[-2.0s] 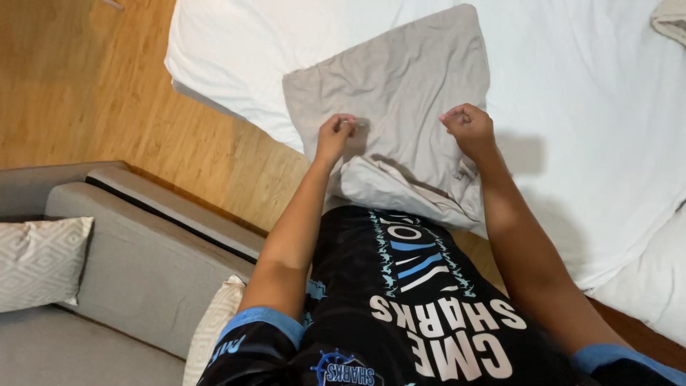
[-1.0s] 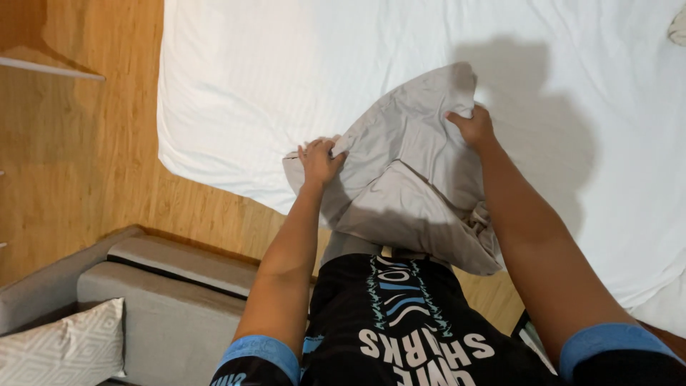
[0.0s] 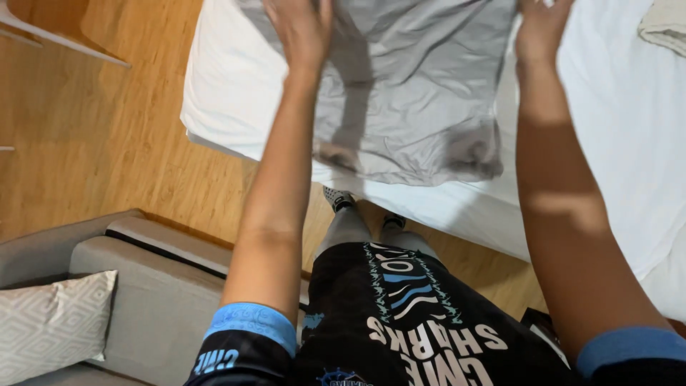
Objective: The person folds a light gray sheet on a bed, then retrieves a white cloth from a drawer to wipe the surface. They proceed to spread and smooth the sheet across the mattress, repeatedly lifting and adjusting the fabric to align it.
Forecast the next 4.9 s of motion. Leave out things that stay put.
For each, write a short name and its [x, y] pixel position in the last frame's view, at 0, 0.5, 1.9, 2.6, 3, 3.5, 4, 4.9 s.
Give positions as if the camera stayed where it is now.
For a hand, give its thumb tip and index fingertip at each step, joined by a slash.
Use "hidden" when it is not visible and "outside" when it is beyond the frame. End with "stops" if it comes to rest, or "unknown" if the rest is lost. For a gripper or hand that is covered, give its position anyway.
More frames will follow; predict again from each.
light gray sheet: [413, 75] [379, 84] [387, 137] [359, 89] [356, 77] [351, 49] [330, 50] [311, 56]
right hand: outside [425, 155]/[442, 150] [328, 198]/[333, 202] [318, 132]/[330, 129] [264, 110]/[274, 105] [259, 76]/[271, 65] [250, 56]/[255, 48] [290, 21]/[284, 11]

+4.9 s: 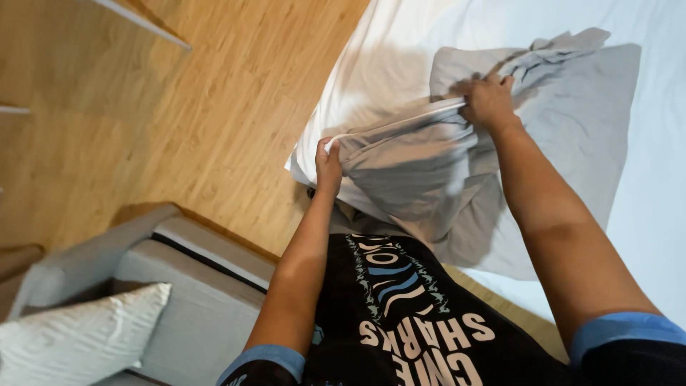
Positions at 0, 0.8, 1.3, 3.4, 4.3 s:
light gray sheet: [493, 161] [478, 139] [463, 135] [423, 112] [461, 149]
left hand: [334, 141]/[335, 140] [316, 180]/[301, 176] [338, 168]/[324, 158] [273, 157]/[256, 145] [411, 164]/[413, 157]
right hand: [463, 107]/[456, 91] [399, 104]/[405, 72] [443, 61]/[453, 43] outside [476, 177]/[480, 172]

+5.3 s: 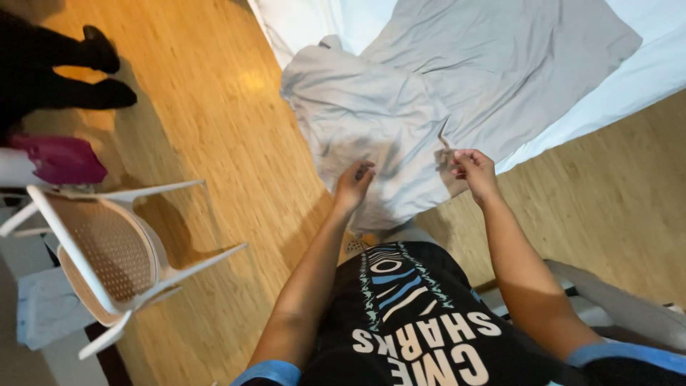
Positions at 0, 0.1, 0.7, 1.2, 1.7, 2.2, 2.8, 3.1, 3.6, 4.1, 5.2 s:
light gray sheet: [445, 91] [445, 91] [445, 91] [445, 91] [445, 91] [419, 104] [405, 118] [400, 115] [388, 117] [393, 110] [427, 80]
left hand: [371, 172]/[372, 166] [369, 160]/[370, 155] [377, 131]/[378, 130] [356, 114]/[358, 114] [356, 103]/[354, 104] [349, 67]/[351, 55] [349, 73]/[349, 68] [333, 72]/[329, 86] [320, 80]/[324, 82] [306, 74]/[310, 68] [382, 36]/[383, 32]
right hand: [455, 153]/[455, 153] [458, 145]/[456, 147] [445, 133]/[443, 131] [390, 120]/[391, 117] [397, 143]/[398, 140] [431, 168]/[442, 175] [419, 207]/[418, 213] [404, 218]/[396, 218] [393, 201]/[391, 204] [382, 192]/[391, 200] [449, 119]/[449, 122]

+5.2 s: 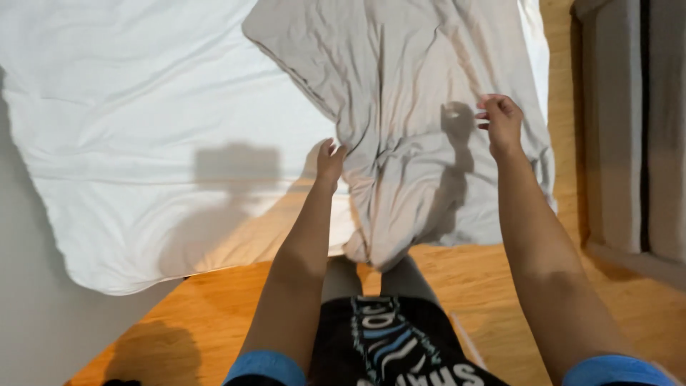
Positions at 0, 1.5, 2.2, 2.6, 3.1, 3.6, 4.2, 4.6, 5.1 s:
light gray sheet: [413, 107] [407, 94] [389, 98] [382, 115] [389, 142] [389, 143] [392, 104] stops
left hand: [346, 145]/[331, 140] [319, 156]/[313, 166] [303, 153]/[274, 154] [345, 217]/[332, 217] [298, 226]/[295, 220] [299, 258]/[294, 257] [411, 244]/[411, 236] [425, 236]/[429, 230] [564, 209]/[569, 207]
right hand: [485, 98]/[485, 99] [508, 74]/[509, 78] [491, 76]/[510, 66] [495, 144]/[507, 145] [507, 178]/[525, 189] [513, 212]/[521, 212] [440, 244]/[440, 228] [483, 252]/[476, 243] [662, 232]/[649, 222]

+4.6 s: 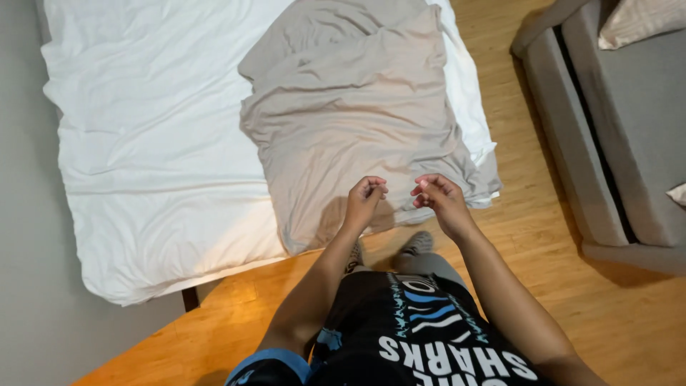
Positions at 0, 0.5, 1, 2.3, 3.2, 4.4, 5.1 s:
light gray sheet: [359, 113] [359, 113] [359, 113] [359, 113] [359, 113] [360, 71] [370, 10]
left hand: [383, 190]/[385, 185] [502, 166]/[505, 164] [555, 126]/[559, 125] outside outside outside outside
right hand: [424, 185]/[419, 182] [568, 157]/[559, 154] [646, 104]/[634, 102] outside outside outside outside

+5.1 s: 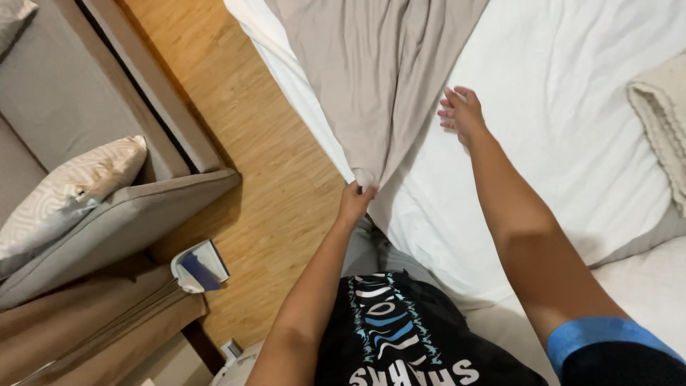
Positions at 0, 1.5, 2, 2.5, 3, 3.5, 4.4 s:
light gray sheet: [370, 54] outside outside [443, 82] [477, 73] [496, 50] [492, 52]
left hand: [376, 187]/[369, 182] [400, 154]/[391, 115] [386, 163]/[390, 161] [416, 261]/[424, 255] [447, 259]/[441, 236] [443, 261]/[449, 236] [422, 257]/[419, 249]
right hand: [447, 88]/[457, 90] [538, 72]/[546, 76] [575, 86]/[573, 92] [636, 189]/[630, 189] [597, 197]/[588, 198] [655, 178]/[651, 176] [604, 175]/[606, 178]

